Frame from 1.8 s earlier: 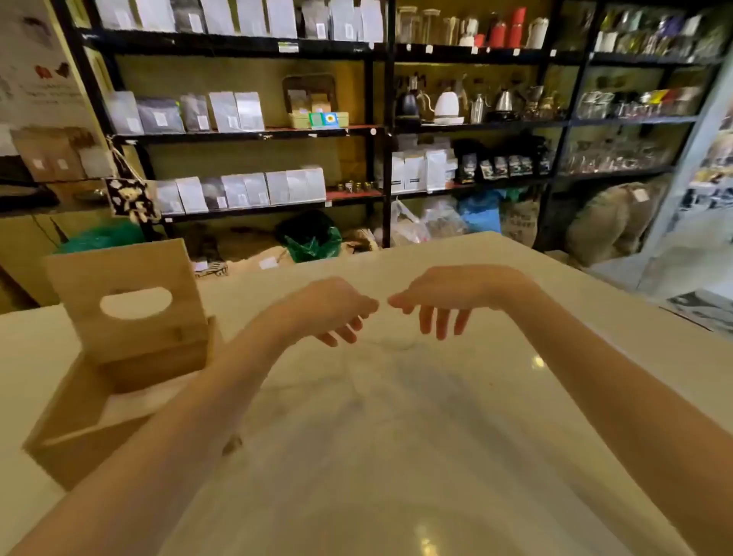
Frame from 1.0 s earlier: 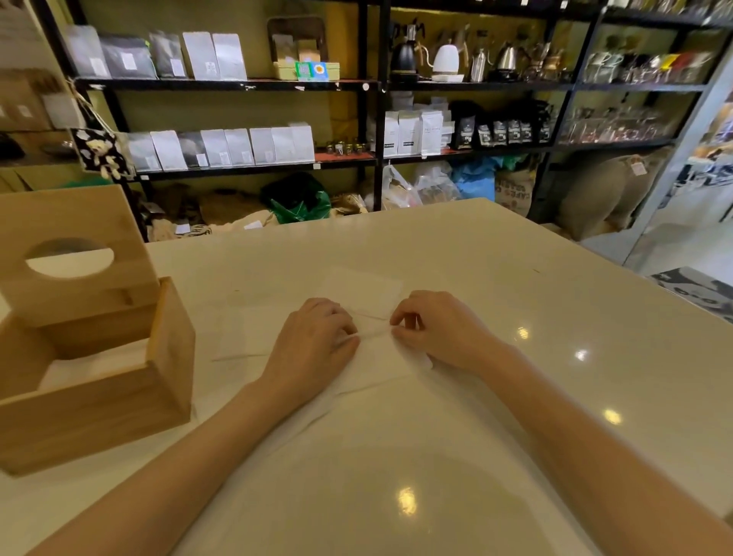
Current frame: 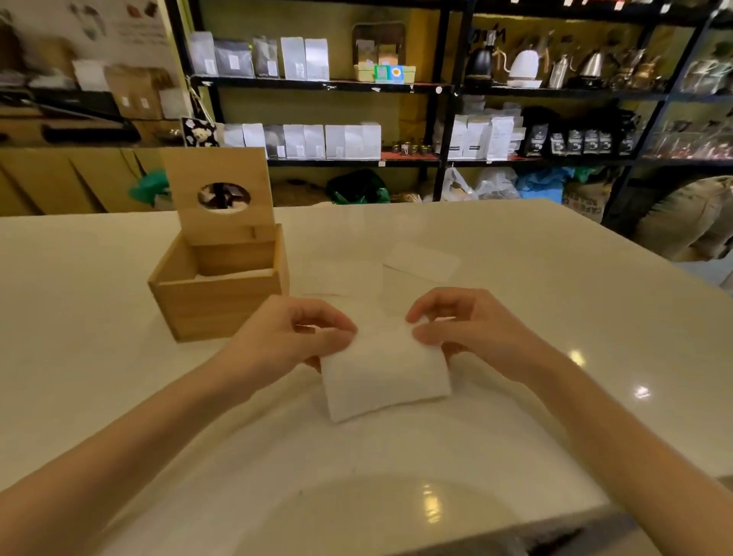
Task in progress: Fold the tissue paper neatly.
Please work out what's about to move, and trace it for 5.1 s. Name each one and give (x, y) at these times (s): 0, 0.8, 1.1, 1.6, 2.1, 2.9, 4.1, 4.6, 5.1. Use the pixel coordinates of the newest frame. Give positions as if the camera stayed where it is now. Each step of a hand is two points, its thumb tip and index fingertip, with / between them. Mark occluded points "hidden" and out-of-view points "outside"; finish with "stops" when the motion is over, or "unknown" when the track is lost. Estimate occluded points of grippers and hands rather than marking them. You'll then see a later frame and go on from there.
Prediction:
white folded tissue: (385, 373) (373, 413) (373, 413) (373, 413) (373, 413) hidden hidden hidden hidden
white folded tissue: (364, 314) (364, 314) (364, 314) (360, 326) (374, 308) (376, 405) hidden hidden (362, 395)
white folded tissue: (338, 279) (338, 279) (338, 279) (338, 279) (338, 279) (338, 279) (338, 279) (353, 269) (365, 237)
left hand: (353, 334)/(361, 331) (330, 308)/(346, 287) (336, 314)/(346, 294) (336, 311)/(337, 282) (322, 280)/(333, 286) (325, 379)/(330, 380) (341, 261)/(357, 228) (331, 274)/(336, 263) (352, 224)/(337, 239)
right hand: (413, 337)/(406, 326) (368, 293)/(358, 284) (361, 316)/(349, 294) (378, 305)/(372, 296) (405, 278)/(397, 269) (400, 362)/(406, 362) (374, 253)/(366, 232) (377, 267)/(376, 276) (398, 228)/(392, 227)

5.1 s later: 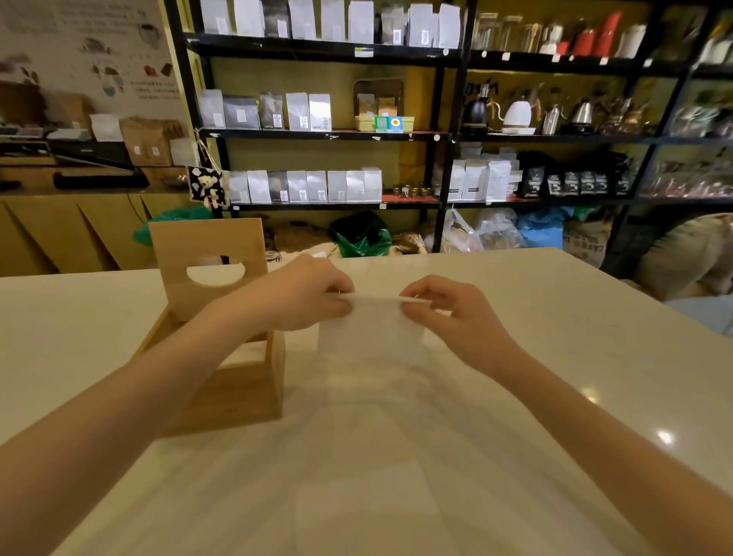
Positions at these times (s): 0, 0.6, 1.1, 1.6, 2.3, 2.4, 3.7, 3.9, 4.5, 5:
white folded tissue: (369, 328) (386, 539) (371, 549) (367, 550) hidden hidden outside outside hidden hidden
white folded tissue: (433, 330) (433, 330) (433, 330) (433, 330) (433, 330) (433, 330) (399, 395) (388, 471) (371, 543) (370, 536)
left hand: (354, 299)/(337, 315) (334, 496)/(351, 506) (323, 501)/(340, 476) (343, 470)/(340, 441) (407, 307)/(407, 288) (406, 308)/(405, 292) (345, 355)/(347, 329) (324, 433)/(328, 408) (313, 501)/(311, 482) (325, 492)/(332, 444)
right hand: (404, 304)/(397, 304) (408, 445)/(404, 455) (394, 476)/(386, 460) (397, 461)/(389, 462) (455, 314)/(445, 298) (455, 315)/(448, 306) (426, 356)/(429, 348) (409, 406)/(406, 391) (391, 482)/(391, 459) (400, 492)/(376, 443)

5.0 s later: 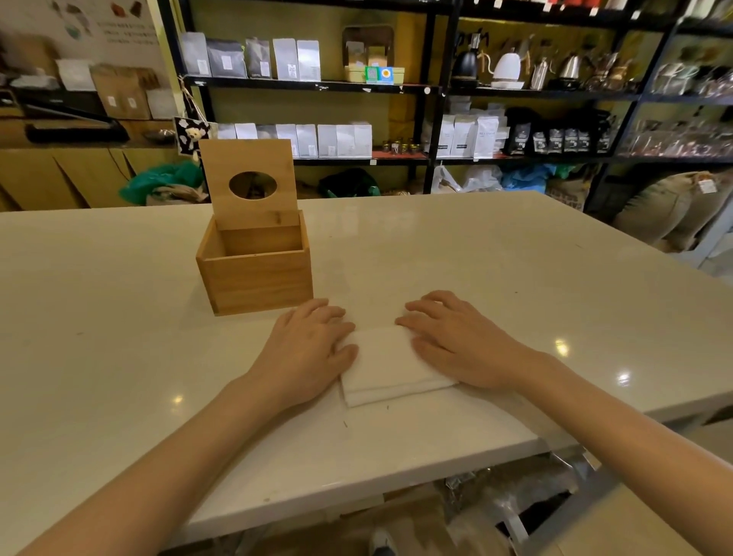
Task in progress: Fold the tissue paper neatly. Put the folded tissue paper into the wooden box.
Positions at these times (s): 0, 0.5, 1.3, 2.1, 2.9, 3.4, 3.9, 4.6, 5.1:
white folded tissue: (392, 365) (392, 369) (271, 233) (261, 242) (258, 246) (250, 233) (253, 234) (249, 231) (256, 235)
left hand: (358, 337)/(358, 313) (356, 342)/(358, 330) (239, 220)/(241, 216) (239, 232)/(232, 238) (230, 239)/(225, 242) (238, 190)/(237, 240) (245, 201)/(243, 253) (249, 215)/(242, 266) (224, 191)/(239, 233)
right hand: (413, 334)/(393, 310) (411, 341)/(403, 332) (303, 216)/(303, 207) (282, 223)/(288, 229) (294, 229)/(297, 225) (272, 204)/(268, 236) (273, 201)/(283, 247) (257, 216)/(274, 254) (289, 187)/(278, 236)

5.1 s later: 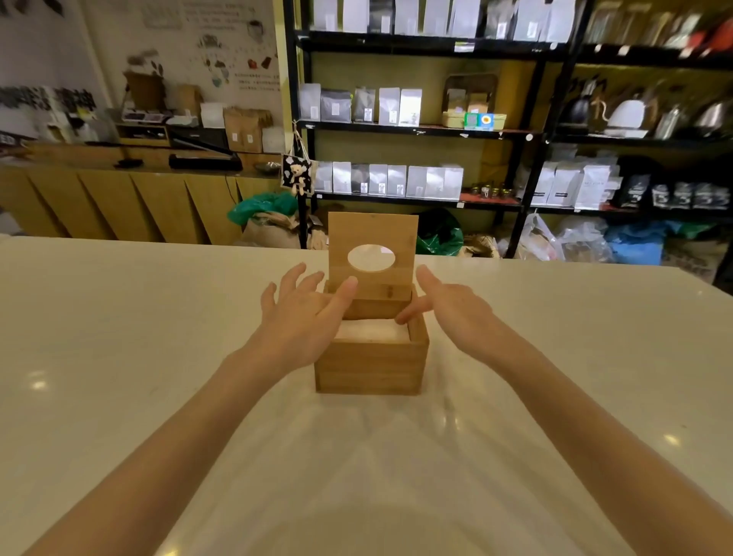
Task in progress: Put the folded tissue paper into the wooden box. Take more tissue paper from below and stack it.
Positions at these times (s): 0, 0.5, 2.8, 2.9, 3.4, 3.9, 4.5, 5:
left hand: (352, 276)/(353, 309) (419, 292)/(409, 217) outside/(427, 546) outside/(423, 548) outside outside outside outside
right hand: (415, 275)/(393, 320) (473, 306)/(463, 227) outside/(447, 535) outside/(453, 534) outside/(466, 548) outside outside outside

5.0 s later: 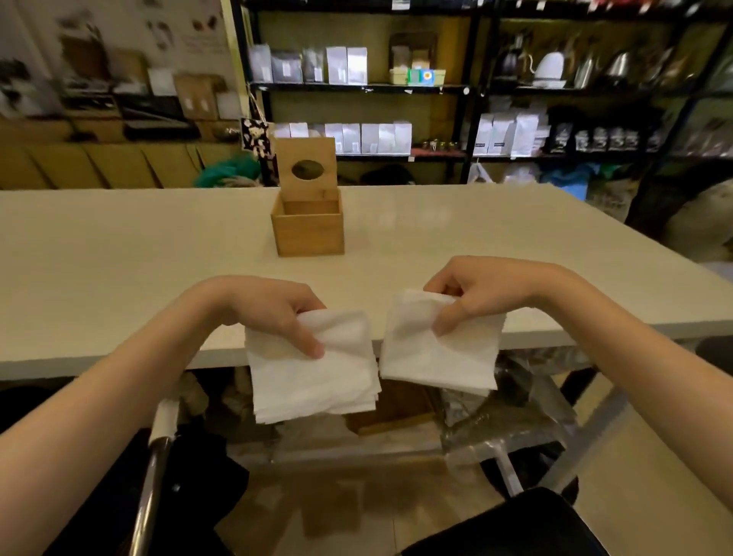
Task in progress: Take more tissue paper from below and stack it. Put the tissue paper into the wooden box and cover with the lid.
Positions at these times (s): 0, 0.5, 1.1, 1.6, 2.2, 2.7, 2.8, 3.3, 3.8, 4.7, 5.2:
stack of white tissues: (313, 366) (286, 279) (298, 269) (296, 277) (296, 277) (296, 277) (296, 277) (296, 277) (296, 277) (291, 287) (288, 280)
stack of white tissues: (441, 343) (389, 285) (377, 274) (378, 276) (378, 271) (356, 208) (338, 206) (294, 253) (299, 266) stops
left hand: (328, 352)/(329, 352) (304, 279)/(307, 278) (314, 267)/(322, 250) (364, 273)/(370, 257) (367, 273)/(367, 266) (337, 203)/(337, 200) (315, 201)/(317, 201) (270, 251)/(272, 254) (271, 250)/(264, 248) (278, 279)/(287, 261) (277, 275)/(289, 252)
right hand: (426, 326)/(421, 326) (378, 274)/(376, 276) (366, 265)/(360, 258) (381, 275)/(378, 246) (381, 273)/(384, 265) (371, 207)/(369, 193) (355, 206)/(354, 201) (313, 244)/(312, 247) (325, 242)/(335, 256) (310, 275)/(318, 263) (317, 270)/(306, 245)

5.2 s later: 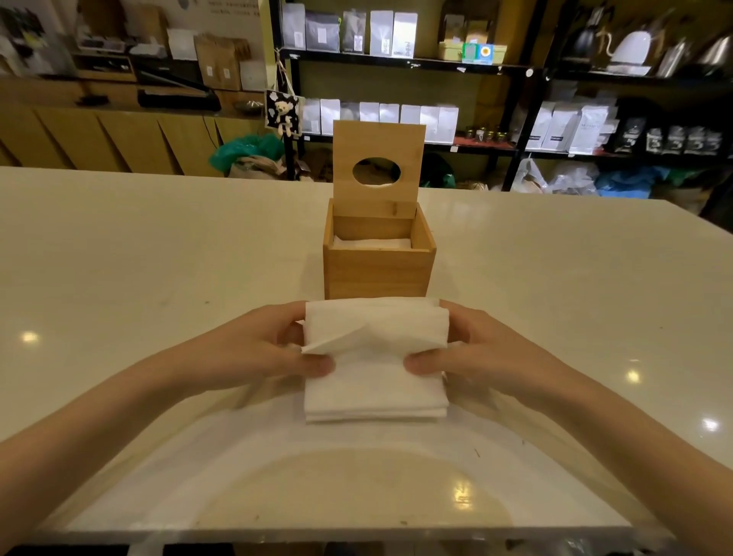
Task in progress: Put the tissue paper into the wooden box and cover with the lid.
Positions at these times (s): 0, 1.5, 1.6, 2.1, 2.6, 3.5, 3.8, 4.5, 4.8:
stack of white tissues: (374, 355) (379, 231) (379, 234) (374, 242) (377, 229) (373, 246) stops
left hand: (337, 364)/(358, 323) (353, 217)/(343, 222) (353, 219)/(341, 226) (346, 233)/(338, 233) (355, 209)/(353, 200) (355, 254)/(350, 221) (358, 245)/(353, 224) (377, 243)/(374, 235) (355, 250)/(356, 227)
right hand: (406, 362)/(390, 316) (396, 213)/(403, 226) (396, 218)/(406, 235) (394, 230)/(409, 236) (412, 203)/(397, 198) (403, 256)/(398, 243) (395, 249)/(389, 235) (371, 236)/(384, 227) (389, 230)/(388, 214)

